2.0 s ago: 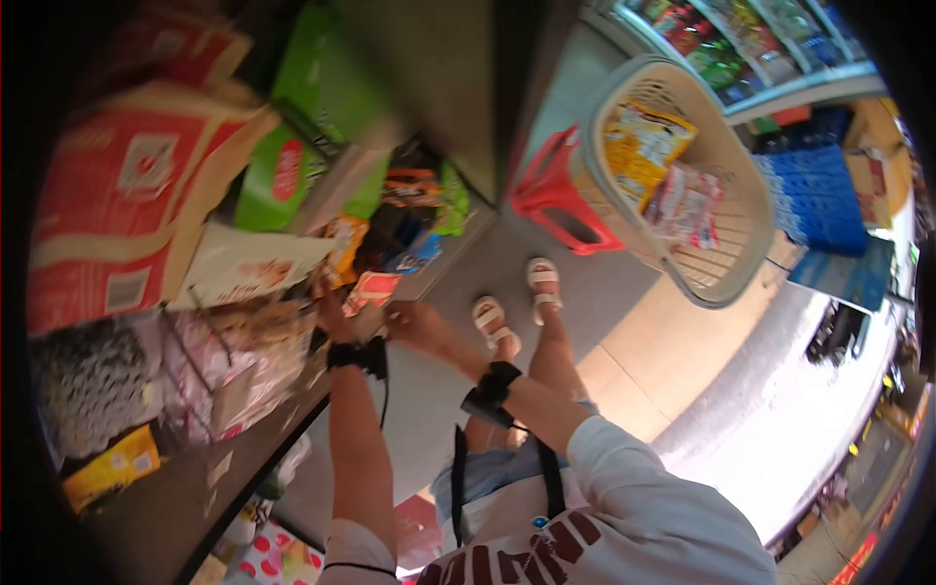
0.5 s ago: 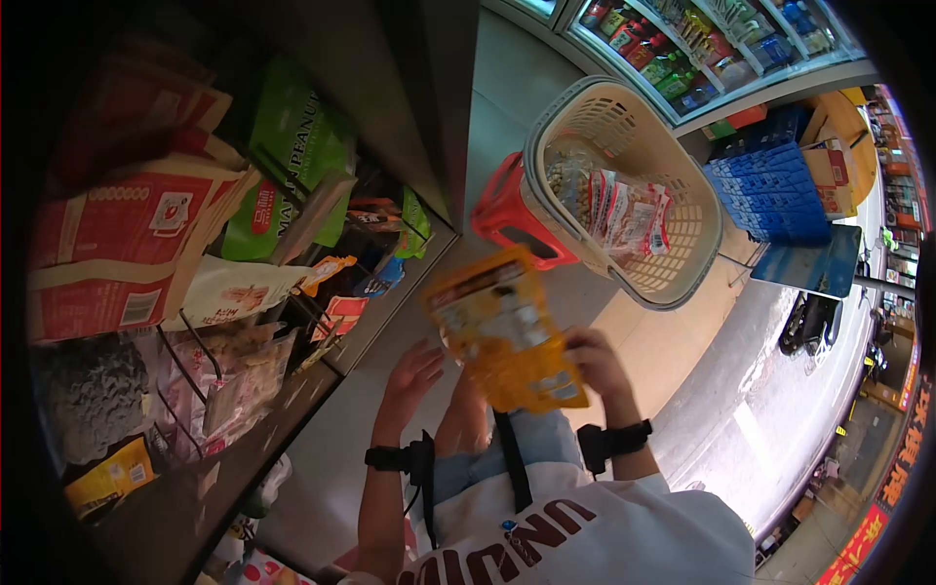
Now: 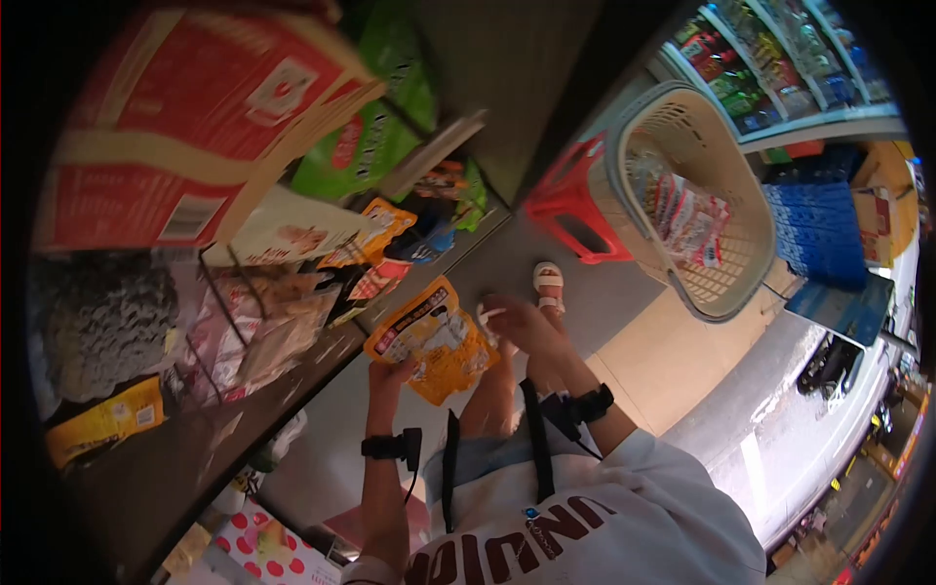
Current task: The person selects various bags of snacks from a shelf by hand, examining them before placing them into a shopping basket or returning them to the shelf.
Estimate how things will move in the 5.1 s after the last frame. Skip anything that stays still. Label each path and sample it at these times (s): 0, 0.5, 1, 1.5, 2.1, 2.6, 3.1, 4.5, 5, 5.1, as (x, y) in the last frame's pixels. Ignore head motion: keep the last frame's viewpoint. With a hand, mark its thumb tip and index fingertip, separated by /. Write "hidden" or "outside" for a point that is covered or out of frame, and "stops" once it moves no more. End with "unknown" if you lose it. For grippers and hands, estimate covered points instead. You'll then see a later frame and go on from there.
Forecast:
yellow snack bag: (433, 342) (395, 328) (385, 285) (390, 287) (364, 251) (370, 241) stops
clear peanut bag with blue lettering: (646, 175) (646, 175) (646, 175) (646, 175) (646, 175) (646, 175) (646, 175) (656, 176) (783, 334) (676, 443)
left hand: (412, 357)/(409, 341) (381, 334)/(369, 321) (383, 310)/(370, 297) (389, 312)/(379, 301) (359, 266)/(354, 273) (434, 365)/(429, 358) (478, 400)/(472, 388) (504, 408)/(495, 397) (577, 421)/(544, 363) (569, 441)/(537, 388)
right hand: (493, 328)/(485, 307) (395, 294)/(392, 268) (402, 301)/(404, 290) (402, 301)/(404, 289) (402, 299)/(404, 290) (492, 307)/(485, 293) (677, 250)/(687, 236) (675, 186)/(674, 175) (747, 331)/(761, 317) (666, 415)/(677, 404)

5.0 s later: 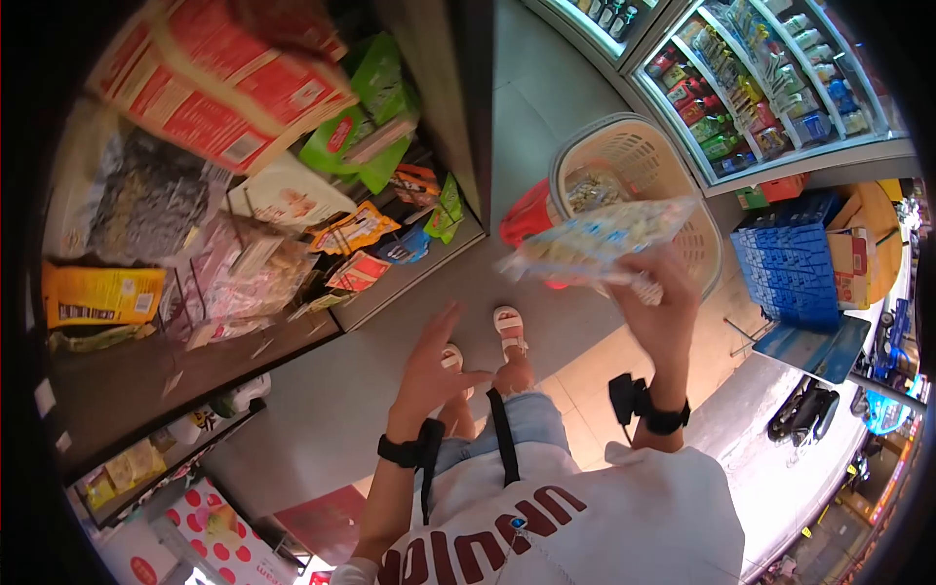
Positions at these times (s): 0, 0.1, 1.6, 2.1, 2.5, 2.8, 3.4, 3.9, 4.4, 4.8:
clear peanut bag with blue lettering: (600, 241) (518, 303) (356, 404) (338, 399) (329, 370) (322, 347) (313, 320) (315, 320) (321, 311) (318, 300)
left hand: (482, 369)/(455, 310) (469, 377)/(439, 315) (336, 403)/(331, 391) (325, 401)/(325, 397) (309, 386)/(309, 384) (307, 350)/(306, 348) (291, 319)/(292, 313) (291, 316)/(292, 311) (294, 302)/(286, 305) (299, 298)/(297, 296)
right hand: (616, 279)/(624, 263) (534, 338)/(536, 321) (364, 400)/(355, 398) (349, 395)/(337, 390) (305, 322)/(305, 296) (304, 320)/(310, 305) (310, 321)/(313, 312) stops

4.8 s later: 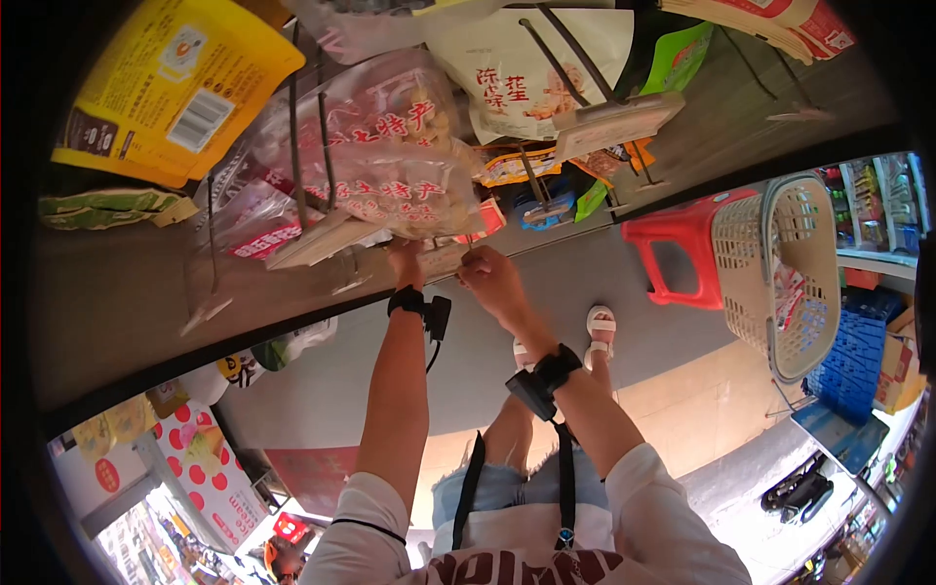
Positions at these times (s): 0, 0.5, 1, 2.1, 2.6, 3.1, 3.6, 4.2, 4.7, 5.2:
clear peanut bag with blue lettering: hidden (774, 238) (774, 238) (851, 259) (694, 450) (535, 455) (509, 445) (498, 431) (456, 425) (427, 371)
left hand: (414, 232)/(410, 228) (440, 302)/(424, 279) (564, 402)/(563, 388) (568, 393)/(561, 382) (649, 405)/(665, 397) (502, 465)/(522, 454) (460, 477)/(471, 434) (455, 473)/(434, 442) (409, 424)/(408, 410) (403, 378)/(405, 373)
right hand: (463, 269)/(465, 265) (527, 325)/(525, 317) (792, 289)/(802, 278) (859, 276)/(868, 272) (733, 496)/(725, 495) (530, 548)/(499, 541) (563, 429)/(572, 381) (567, 411)/(567, 390) (512, 419)/(508, 396) (440, 273)/(448, 241)

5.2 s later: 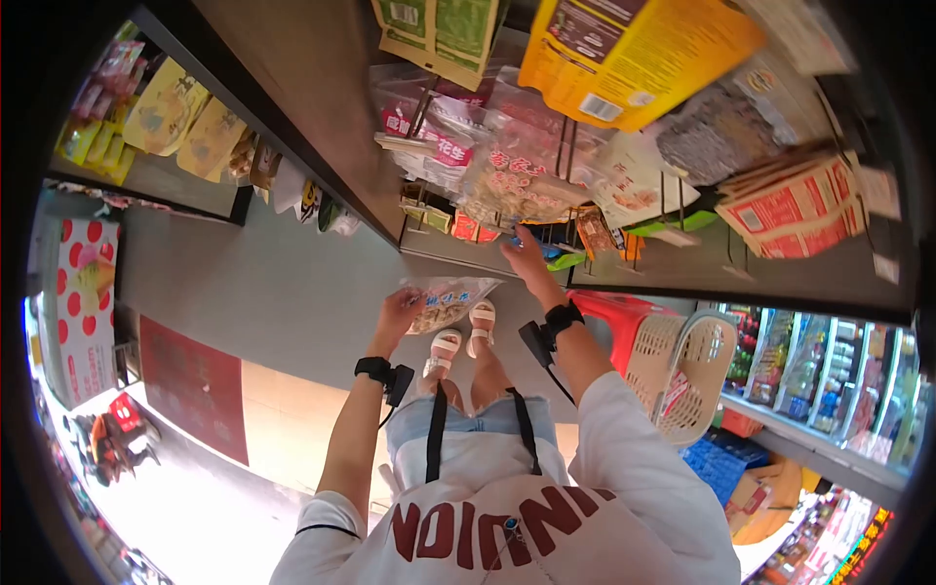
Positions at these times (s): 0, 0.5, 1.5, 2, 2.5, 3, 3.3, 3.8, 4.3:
clear peanut bag with blue lettering: (446, 303) (472, 255) (472, 255) (478, 248) (487, 226) (484, 226) (473, 224) (500, 212) hidden
left hand: (424, 298)/(423, 297) (460, 247)/(456, 250) (464, 240)/(459, 242) (466, 227)/(461, 235) (464, 202)/(436, 196) (457, 329)/(455, 325) (433, 356)/(430, 353) (438, 356)/(438, 355) (438, 350)/(432, 343)
right hand: (504, 243)/(513, 228) (506, 230)/(506, 233) (503, 229)/(506, 233) (503, 229)/(506, 234) (503, 231)/(505, 235) (510, 267)/(521, 257) (506, 227)/(518, 219) (517, 226)/(519, 214) (496, 289)/(492, 288)

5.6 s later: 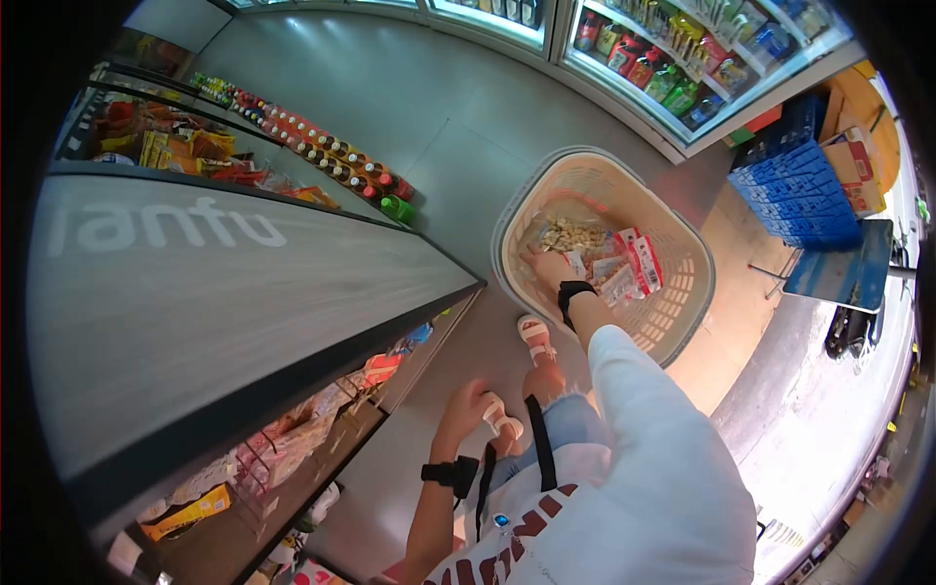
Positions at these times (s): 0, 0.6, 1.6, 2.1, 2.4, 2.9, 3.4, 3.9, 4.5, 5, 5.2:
clear peanut bag with blue lettering: (567, 234) (566, 225) (369, 546) (358, 546) (373, 534) (384, 526) (374, 492) (357, 459) (355, 456) (338, 426) (337, 425)
left hand: (493, 395)/(487, 378) (489, 412)/(484, 399) (352, 557)/(367, 529) (366, 581)/(357, 553) (402, 564)/(394, 537) (371, 523)/(369, 512) (362, 492)/(365, 489) (342, 449)/(341, 447) (336, 445)/(340, 445) (330, 434)/(324, 434) (328, 433)/(324, 430)
right hand: (539, 275)/(525, 253) (561, 242)/(558, 239) outside (378, 527)/(375, 500) (374, 523)/(365, 508) (374, 521)/(365, 512) (337, 452)/(333, 433) (337, 447)/(337, 441) stops

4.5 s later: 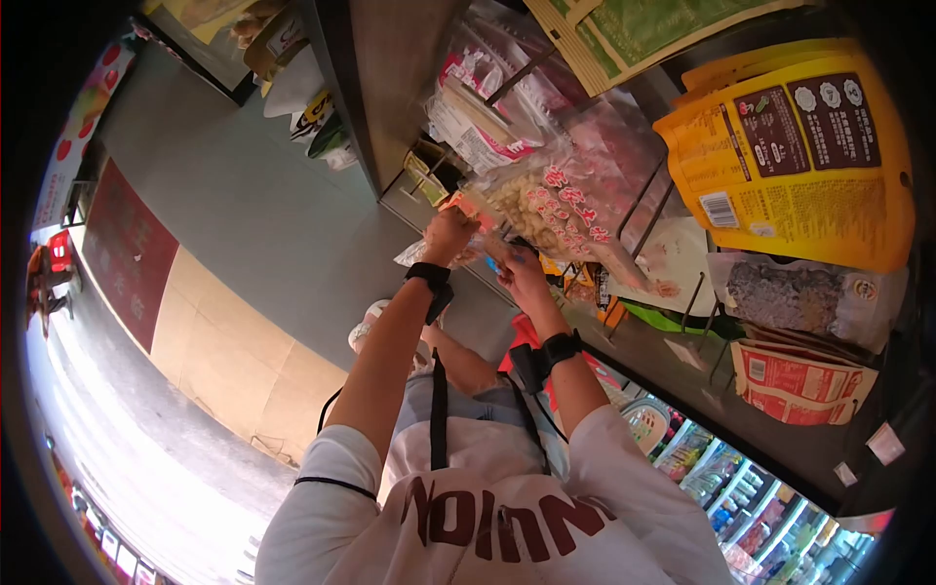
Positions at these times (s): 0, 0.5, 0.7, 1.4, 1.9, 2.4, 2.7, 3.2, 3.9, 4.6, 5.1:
clear peanut bag with blue lettering: (450, 246) (488, 219) (488, 217) hidden hidden hidden hidden hidden hidden hidden hidden
clear peanut bag with blue lettering: hidden hidden hidden hidden (588, 420) (588, 420) (588, 420) (596, 414) (671, 471) (546, 434) (489, 373)
left hand: (477, 223)/(464, 219) (472, 199)/(464, 183) (473, 197)/(468, 182) (412, 316)/(415, 311) (416, 366)/(419, 349) (537, 414)/(536, 400) (561, 416)/(565, 400) (532, 412)/(535, 395) (545, 420)/(547, 406) (489, 413)/(494, 412) (441, 376)/(459, 363)
right hand: (506, 252)/(504, 247) (503, 251)/(503, 250) (504, 251)/(502, 251) (501, 337)/(501, 335) (553, 441)/(550, 433) (621, 449)/(621, 448) (598, 415)/(606, 415) (602, 419)/(601, 421) (666, 482)/(665, 482) (473, 498)/(472, 496) (540, 395)/(543, 355)

